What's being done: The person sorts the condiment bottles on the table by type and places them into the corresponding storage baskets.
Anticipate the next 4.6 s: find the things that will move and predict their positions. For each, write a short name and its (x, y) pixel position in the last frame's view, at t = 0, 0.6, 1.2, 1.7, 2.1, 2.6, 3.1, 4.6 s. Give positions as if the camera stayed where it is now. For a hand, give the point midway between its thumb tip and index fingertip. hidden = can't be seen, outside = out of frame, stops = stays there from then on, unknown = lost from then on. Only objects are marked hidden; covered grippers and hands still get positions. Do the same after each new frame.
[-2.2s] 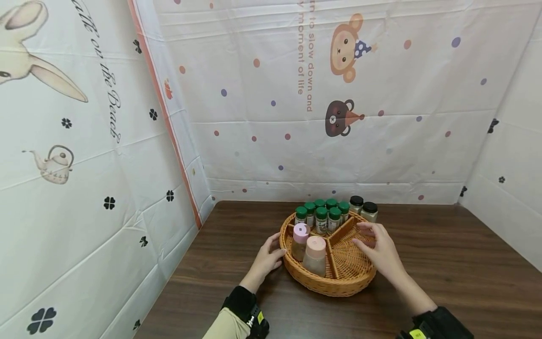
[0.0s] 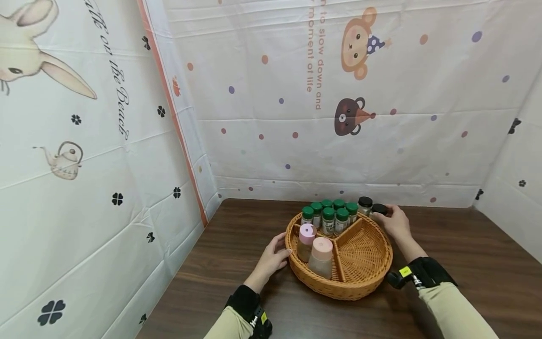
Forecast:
black-capped jar of brown spice: (379, 215) (383, 217) (390, 213) (386, 210) (375, 213) (366, 220) (364, 226) (363, 227)
black-capped jar of pale seasoning: (364, 206) (364, 206) (364, 206) (364, 206) (364, 206) (364, 206) (364, 206) (375, 211)
right hand: (386, 211) (392, 212) (400, 202) (395, 198) (384, 202) (374, 208) (371, 214) (378, 208)

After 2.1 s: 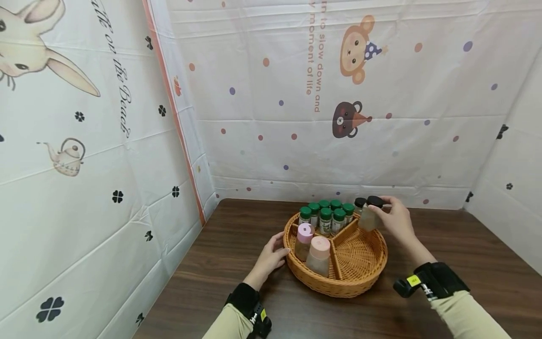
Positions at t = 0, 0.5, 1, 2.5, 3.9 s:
black-capped jar of brown spice: (371, 213) (363, 220) (361, 226) stops
black-capped jar of pale seasoning: (359, 205) (359, 205) (359, 205) (371, 211) (381, 218)
right hand: (380, 202) (371, 209) (367, 215) (374, 209) (391, 206)

